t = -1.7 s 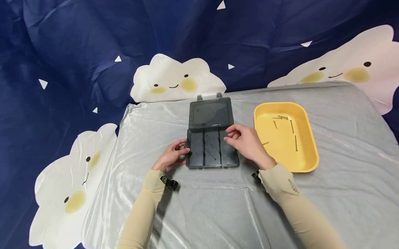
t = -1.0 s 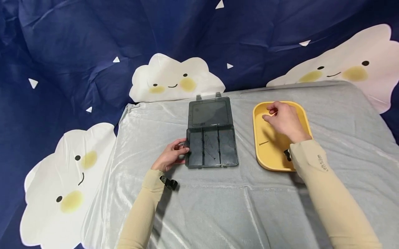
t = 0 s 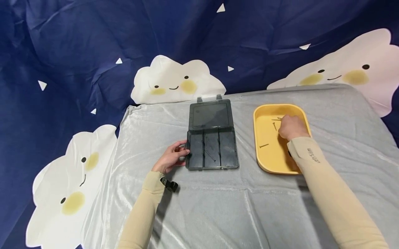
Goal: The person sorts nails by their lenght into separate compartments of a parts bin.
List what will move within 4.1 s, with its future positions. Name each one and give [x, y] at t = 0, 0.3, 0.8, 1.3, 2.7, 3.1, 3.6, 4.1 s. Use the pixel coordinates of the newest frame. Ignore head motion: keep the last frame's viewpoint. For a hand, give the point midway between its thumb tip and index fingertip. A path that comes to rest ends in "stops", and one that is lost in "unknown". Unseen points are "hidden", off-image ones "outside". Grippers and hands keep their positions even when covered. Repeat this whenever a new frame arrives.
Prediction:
right hand: [289, 129] [291, 128] [291, 128] [286, 136] [284, 136] [283, 137] [283, 137] [286, 131]

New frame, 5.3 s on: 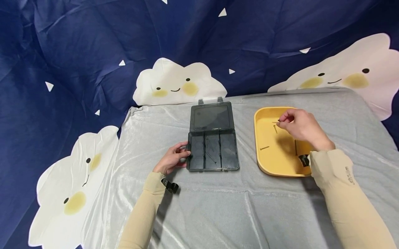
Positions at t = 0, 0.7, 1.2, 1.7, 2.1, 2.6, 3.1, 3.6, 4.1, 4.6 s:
long dark nail: [279, 122] [274, 112] [271, 113] [255, 118] [238, 127] [222, 136] [217, 141] [216, 142] [211, 145] [211, 145]
right hand: [282, 123] [278, 113] [272, 110] [256, 114] [240, 122] [225, 132] [220, 137] [220, 138] [225, 130] [236, 127]

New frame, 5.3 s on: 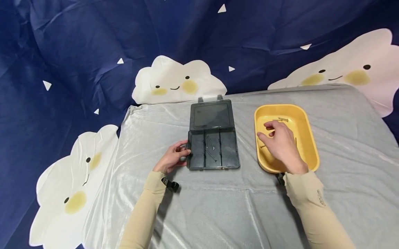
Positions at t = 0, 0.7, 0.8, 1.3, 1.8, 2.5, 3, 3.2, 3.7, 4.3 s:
right hand: [266, 129] [293, 142] [293, 144] [294, 150] [294, 150] [292, 149] [292, 153] [291, 154] [290, 154] [287, 149]

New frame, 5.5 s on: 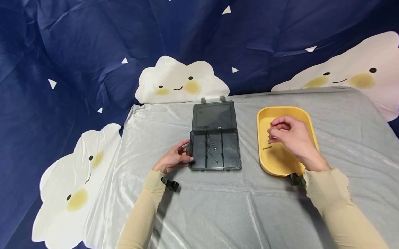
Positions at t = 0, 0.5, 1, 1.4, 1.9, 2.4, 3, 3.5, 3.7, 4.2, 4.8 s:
long dark nail: [270, 133] [242, 138] [226, 145] [221, 148] [216, 151] stops
right hand: [273, 128] [246, 133] [230, 140] [226, 144] [226, 142] [232, 137] [250, 133] [266, 132] [271, 137] [272, 149] [270, 150]

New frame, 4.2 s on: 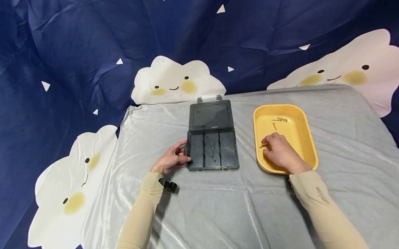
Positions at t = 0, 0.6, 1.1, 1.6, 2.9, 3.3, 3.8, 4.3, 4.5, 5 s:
short dark nail: [264, 146] hidden hidden hidden [266, 138] [264, 133] [257, 130] [243, 131] [237, 133] [231, 139]
right hand: [268, 147] [267, 148] [269, 152] [270, 156] [269, 139] [267, 133] [259, 130] [245, 131] [240, 133] [234, 139]

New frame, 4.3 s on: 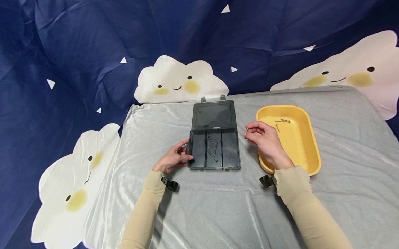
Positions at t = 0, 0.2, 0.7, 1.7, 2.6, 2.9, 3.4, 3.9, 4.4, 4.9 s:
short dark nail: [246, 131] [240, 133] [234, 139] hidden hidden hidden hidden hidden hidden hidden
right hand: [248, 131] [243, 133] [237, 139] [239, 141] [247, 130] [257, 120] [277, 114] [284, 117] [282, 126] [282, 128]

